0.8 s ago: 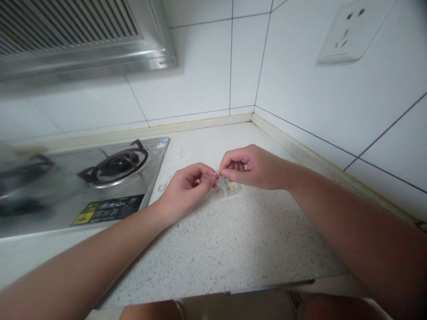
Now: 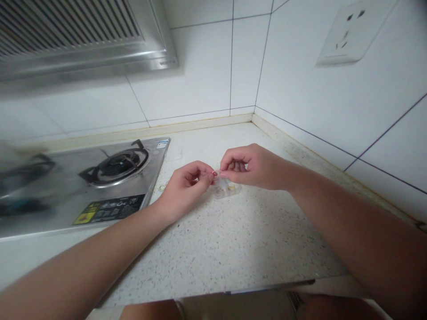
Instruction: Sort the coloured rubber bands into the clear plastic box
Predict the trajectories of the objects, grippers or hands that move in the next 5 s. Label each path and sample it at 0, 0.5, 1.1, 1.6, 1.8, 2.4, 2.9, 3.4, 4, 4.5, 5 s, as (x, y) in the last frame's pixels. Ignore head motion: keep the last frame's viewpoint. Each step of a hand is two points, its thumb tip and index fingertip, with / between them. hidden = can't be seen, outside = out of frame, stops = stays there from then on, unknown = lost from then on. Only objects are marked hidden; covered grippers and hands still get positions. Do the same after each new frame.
left hand: (216, 175)/(215, 177) (217, 176)/(214, 179) (213, 171)/(212, 176) (216, 175)/(216, 178) (214, 173)/(214, 170) (217, 176)/(214, 173) (217, 174)/(214, 175) (208, 170)/(209, 172) (204, 169)/(208, 171) (184, 156)/(184, 156) (162, 165)/(162, 167)
right hand: (221, 178)/(223, 177) (221, 172)/(224, 172) (224, 170)/(214, 173) (223, 172)/(217, 172) (223, 171)/(218, 171) (221, 171)/(220, 171) (220, 173)/(220, 173) (220, 170)/(220, 171) (217, 173)/(216, 175) (231, 159)/(227, 160) (241, 151)/(240, 154)

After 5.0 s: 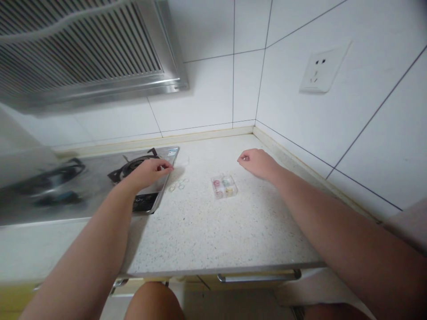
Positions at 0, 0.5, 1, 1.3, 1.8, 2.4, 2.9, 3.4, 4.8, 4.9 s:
pale yellow rubber band: (171, 188) (172, 188) (173, 181) (176, 176) (195, 171) (224, 166) (224, 164) (221, 164) (222, 167) (221, 170)
left hand: (173, 170)/(172, 171) (172, 187)/(173, 187) (173, 181)/(172, 182) (176, 174)/(174, 176) (194, 165)/(193, 168) (222, 166)/(220, 169) (222, 163)/(220, 165) (222, 165)/(220, 165) (222, 166)/(219, 169) (222, 167)/(219, 170)
right hand: (240, 160)/(239, 162) (240, 161)/(240, 163) (240, 162)/(239, 164) (239, 163)/(238, 165) (236, 166)/(235, 168) (224, 166)/(223, 169) (224, 164)/(223, 166) (225, 164)/(224, 165) (223, 166)/(225, 167) (222, 167)/(225, 168)

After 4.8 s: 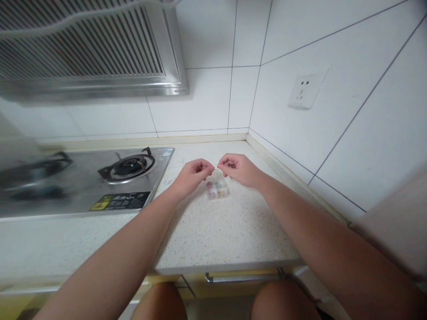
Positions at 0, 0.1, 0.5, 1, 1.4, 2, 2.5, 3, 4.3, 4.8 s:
pale yellow rubber band: (216, 168) (216, 171) (216, 169) (215, 167) (214, 166) (214, 168) (211, 166) (211, 166) (203, 160) (207, 163)
left hand: (216, 169)/(213, 172) (216, 169)/(213, 173) (217, 168)/(213, 172) (215, 165)/(214, 172) (213, 161)/(217, 175) (215, 165)/(214, 176) (213, 163)/(212, 172) (212, 163)/(214, 168) (208, 160)/(207, 162) (211, 163)/(211, 167)
right hand: (217, 169)/(219, 170) (216, 169)/(219, 171) (217, 169)/(218, 170) (217, 167)/(217, 168) (216, 169)/(216, 170) (215, 174)/(215, 173) (215, 173)/(212, 171) (214, 174)/(209, 171) (218, 169)/(212, 160) (218, 170)/(212, 162)

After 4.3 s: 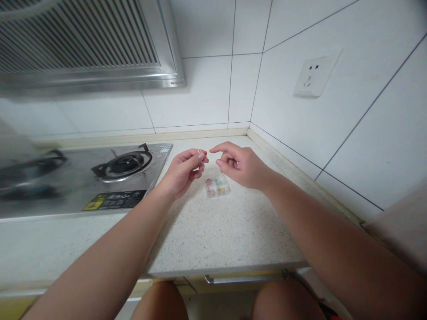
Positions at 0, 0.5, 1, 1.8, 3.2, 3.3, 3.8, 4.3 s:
pale yellow rubber band: (201, 154) (205, 157) (212, 162) stops
left hand: (206, 154)/(206, 156) (210, 157)/(209, 161) (212, 160)/(211, 166) (214, 162)/(212, 170) (215, 161)/(212, 169) (215, 161)/(212, 168) (212, 159)/(209, 166) (211, 158)/(207, 164)
right hand: (218, 164)/(210, 155) (217, 165)/(211, 156) (214, 167)/(207, 157) (212, 170)/(208, 162) (213, 167)/(213, 161) stops

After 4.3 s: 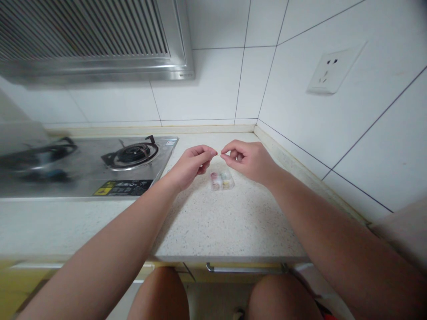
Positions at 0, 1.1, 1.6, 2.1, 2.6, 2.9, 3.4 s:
left hand: (218, 152)/(214, 158) (221, 154)/(217, 161) (220, 156)/(221, 161) (219, 156)/(220, 161) (219, 155)/(221, 160) stops

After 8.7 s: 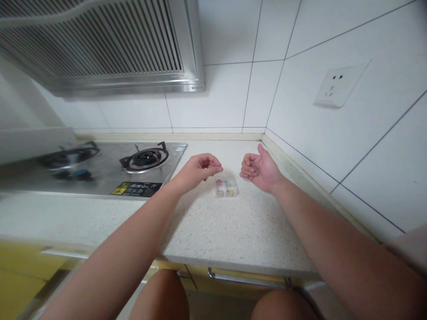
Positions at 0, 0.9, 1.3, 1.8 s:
right hand: (259, 142)/(250, 164) (230, 168)/(233, 171) (227, 169)/(228, 173) (226, 170)/(229, 173)

